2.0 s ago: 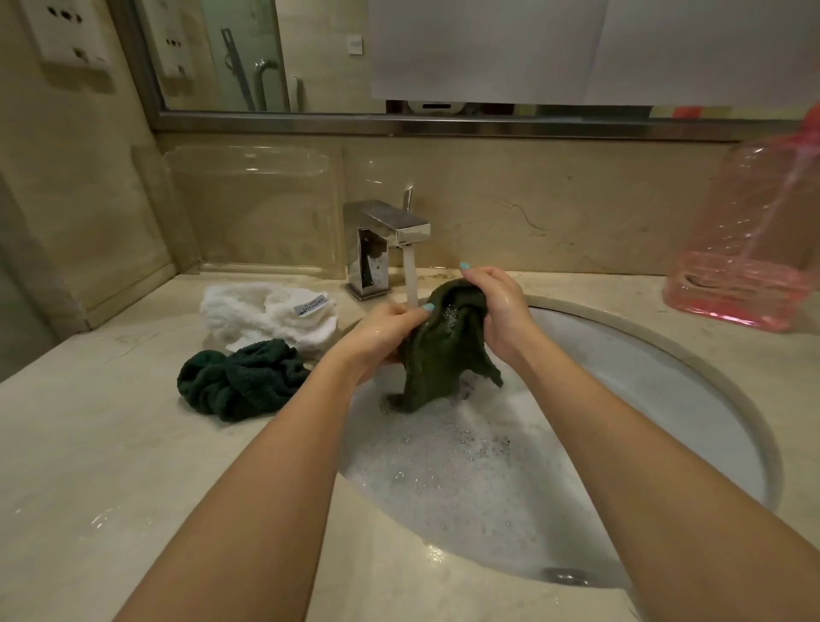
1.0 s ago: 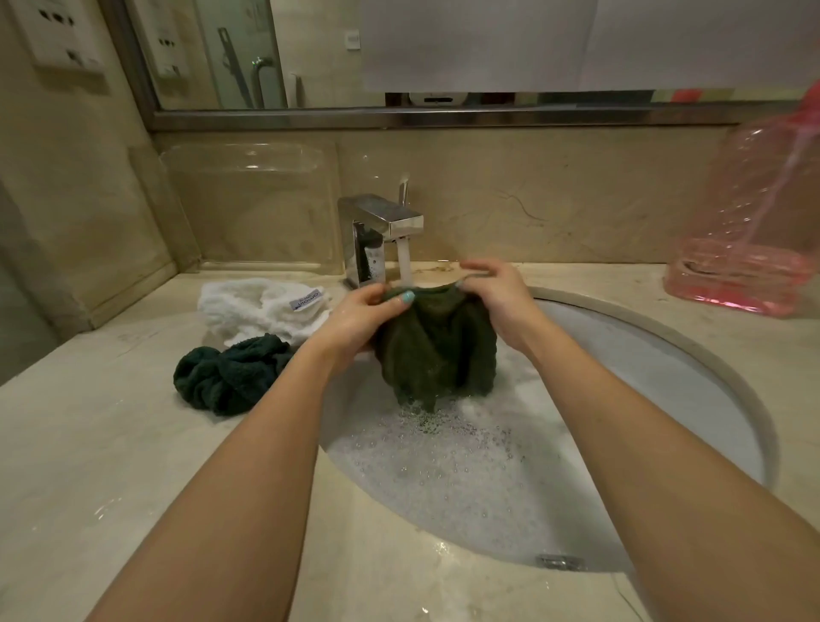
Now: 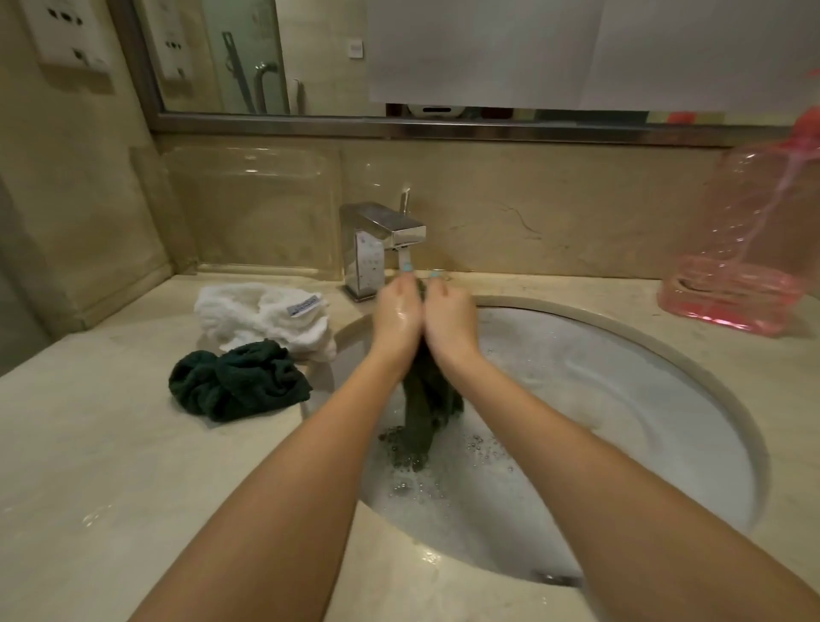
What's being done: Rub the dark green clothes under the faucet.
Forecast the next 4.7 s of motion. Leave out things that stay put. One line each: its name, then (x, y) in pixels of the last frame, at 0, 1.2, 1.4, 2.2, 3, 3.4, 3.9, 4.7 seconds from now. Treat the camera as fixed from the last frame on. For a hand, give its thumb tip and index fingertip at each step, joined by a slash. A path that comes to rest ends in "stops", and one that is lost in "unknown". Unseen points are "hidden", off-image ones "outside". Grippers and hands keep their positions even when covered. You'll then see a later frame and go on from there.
olive green cloth: (423, 398) (419, 356) (415, 348) (419, 350) (436, 337) (430, 340) (428, 330) (409, 352)
left hand: (406, 271)/(431, 288) (418, 292)/(427, 310) (396, 277)/(413, 287) (389, 279)/(405, 283) (405, 295)/(419, 314) (416, 291)/(422, 304) (415, 285)/(419, 301) (399, 296)/(416, 303)
right hand: (435, 274)/(412, 301) (415, 293)/(410, 281) (414, 291)/(419, 299) (404, 285)/(392, 294) (447, 278)/(434, 295) (437, 310)/(437, 321) (449, 281)/(432, 292) (403, 290)/(394, 299)

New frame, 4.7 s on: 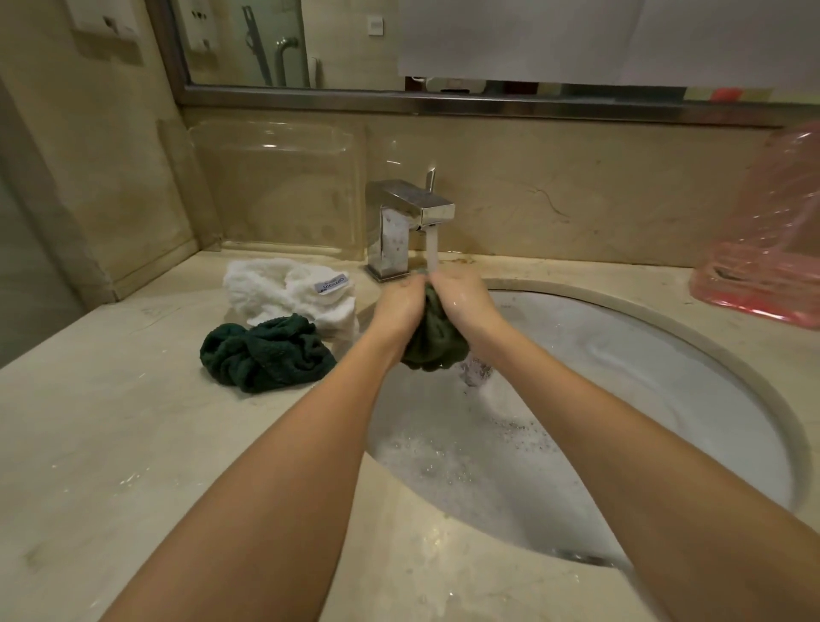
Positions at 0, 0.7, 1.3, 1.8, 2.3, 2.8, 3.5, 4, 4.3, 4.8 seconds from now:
olive green cloth: (433, 333) (464, 318) (435, 304) (431, 346) (440, 339) (445, 327) (464, 296) (442, 329) (456, 309) (464, 314)
left hand: (425, 276)/(442, 284) (451, 300)/(442, 328) (404, 265)/(412, 271) (418, 273)/(431, 285) (436, 266)/(458, 278) (440, 253)/(461, 273) (419, 262)/(423, 277) (422, 263)/(424, 253) (432, 272)/(426, 272) (437, 259)/(449, 271)
right hand: (429, 271)/(419, 280) (530, 245)/(519, 265) (462, 265)/(451, 267) (427, 267)/(417, 290) (447, 268)/(429, 288) (462, 258)/(445, 286) (502, 243)/(467, 266) (439, 286)/(420, 308) (444, 263)/(438, 269) (458, 261)/(447, 275)

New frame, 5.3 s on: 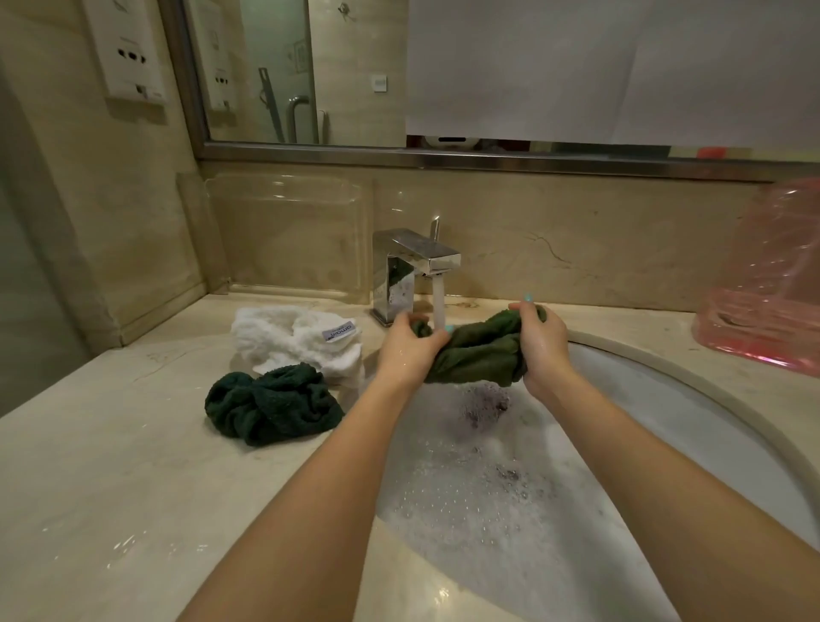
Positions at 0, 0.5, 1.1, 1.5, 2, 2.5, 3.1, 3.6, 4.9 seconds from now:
olive green cloth: (477, 349) (450, 355) (431, 378) (473, 370) (444, 378) (459, 351) (441, 357) (469, 382) (492, 346)
left hand: (453, 321)/(431, 315) (418, 307)/(415, 304) (397, 286)/(418, 307) (462, 300)/(478, 325) (438, 310)/(456, 328) (443, 323)/(438, 324) (427, 307)/(434, 308) (459, 307)/(476, 324) (432, 301)/(451, 322)
right hand: (526, 298)/(507, 307) (458, 302)/(442, 318) (413, 311)/(405, 348) (470, 311)/(457, 322) (447, 313)/(435, 334) (486, 303)/(475, 313) (450, 309)/(431, 316) (463, 309)/(444, 327) (555, 291)/(527, 304)

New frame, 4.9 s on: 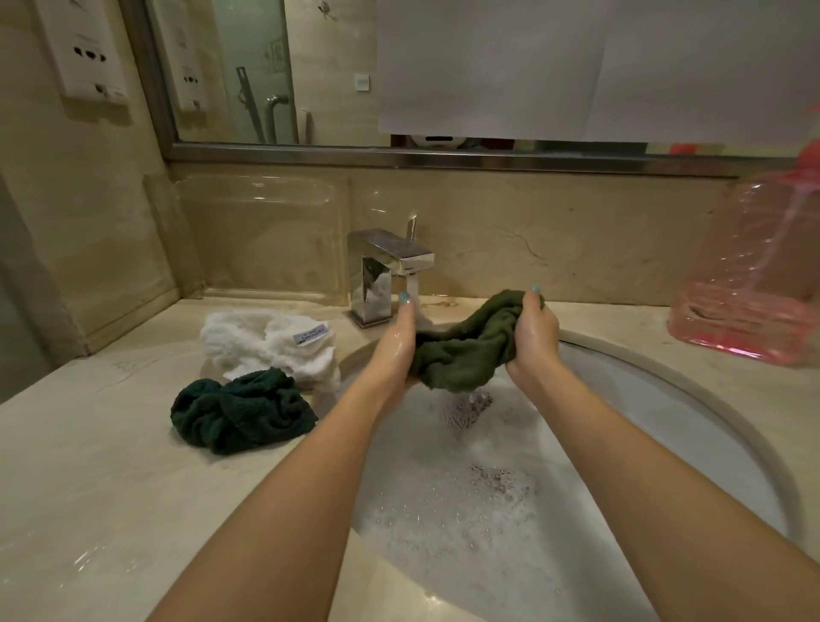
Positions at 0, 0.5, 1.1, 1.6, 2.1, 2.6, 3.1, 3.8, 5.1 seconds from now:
olive green cloth: (469, 345) (434, 342) (460, 363) (441, 355) (474, 368) (450, 355) (420, 342) (462, 356) (422, 370)
left hand: (407, 301)/(429, 322) (411, 311)/(418, 315) (440, 307)/(437, 309) (365, 298)/(386, 294) (432, 375)/(417, 360) (403, 320)/(405, 314) (408, 318)/(414, 324) (452, 305)/(466, 333) (411, 296)/(396, 282)
right hand: (531, 288)/(503, 302) (454, 287)/(437, 313) (482, 305)/(471, 319) (460, 335)/(449, 326) (480, 320)/(478, 330) (480, 313)/(471, 329) (404, 306)/(402, 330) (474, 295)/(462, 326) (430, 313)/(400, 333)

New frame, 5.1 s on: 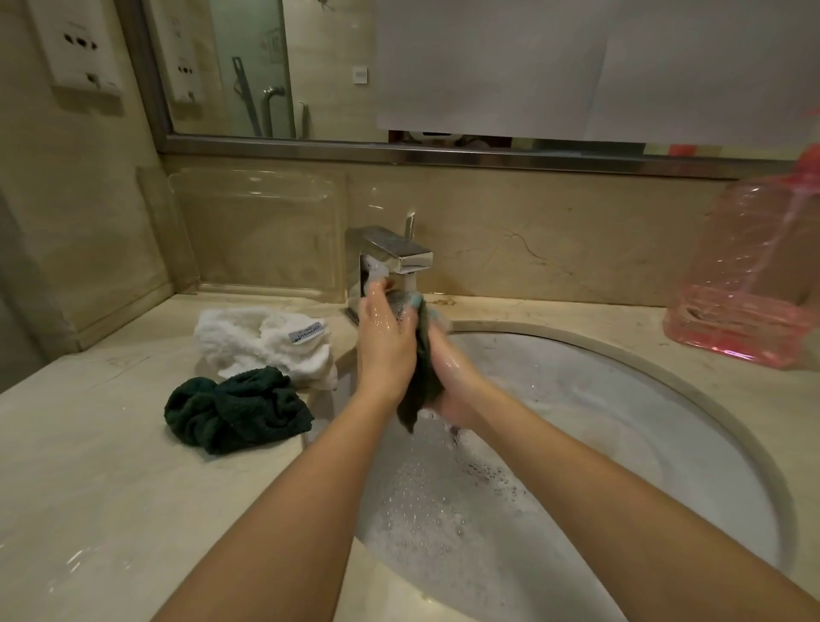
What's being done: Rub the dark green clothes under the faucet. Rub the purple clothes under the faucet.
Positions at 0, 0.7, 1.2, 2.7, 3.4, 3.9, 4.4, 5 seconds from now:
olive green cloth: (419, 369) (424, 342) (430, 364) (430, 362) (405, 336) (426, 350) (393, 330) (292, 370)
left hand: (409, 295)/(393, 280) (418, 305)/(432, 325) (429, 305)/(414, 298) (415, 294)/(424, 314) (380, 299)/(389, 305) (412, 304)/(438, 321) (366, 297)/(360, 303) (303, 316)/(308, 315)
right hand: (427, 312)/(397, 332) (434, 303)/(429, 333) (438, 323)/(405, 367) (429, 290)/(415, 318) (408, 305)/(399, 319) (425, 297)/(425, 332) (418, 296)/(411, 313) (407, 357)/(408, 363)

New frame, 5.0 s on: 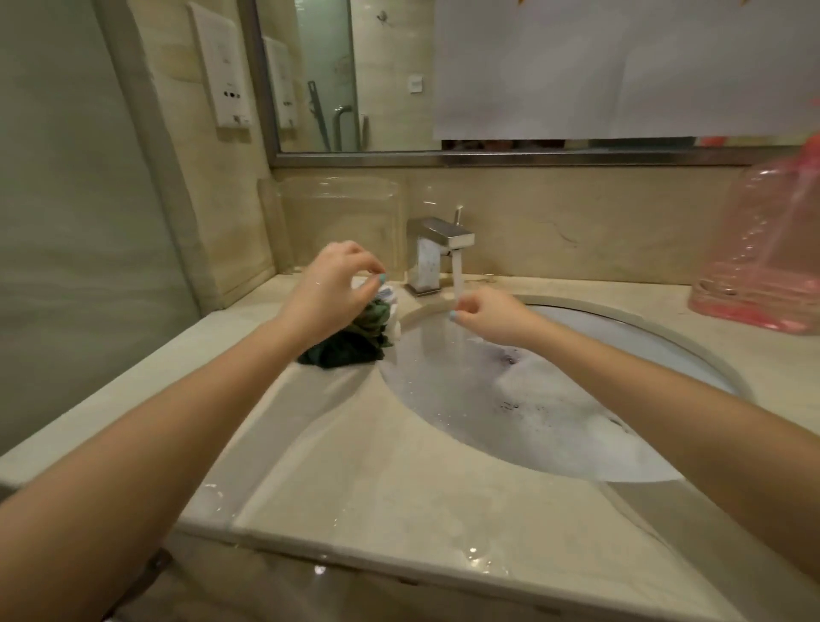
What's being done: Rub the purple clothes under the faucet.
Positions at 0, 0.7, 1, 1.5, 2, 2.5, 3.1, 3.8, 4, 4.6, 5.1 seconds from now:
olive green cloth: (368, 319) (334, 317) stops
purple patterned cloth: (502, 357) (530, 363) (524, 349) (510, 301) (478, 311) (454, 323) (474, 356) (463, 337) (459, 339) (469, 330) (471, 361)
left hand: (380, 273)/(382, 275) (524, 368)/(521, 359) (531, 336)/(528, 346) (484, 243)/(488, 258) (455, 241)/(459, 254) (429, 273)/(444, 279) (477, 295)/(490, 308) (442, 272)/(454, 281) (441, 273)/(437, 275) (458, 282)/(464, 292) (480, 282)/(496, 297)
right hand: (451, 311)/(453, 318) (544, 382)/(572, 395) (545, 380)/(538, 344) (535, 271)/(541, 272) (494, 265)/(485, 282) (473, 311)/(466, 319) (489, 289)/(478, 305) (463, 309)/(472, 313) (475, 341)/(473, 344) (506, 283)/(487, 295) (492, 279)/(473, 294)

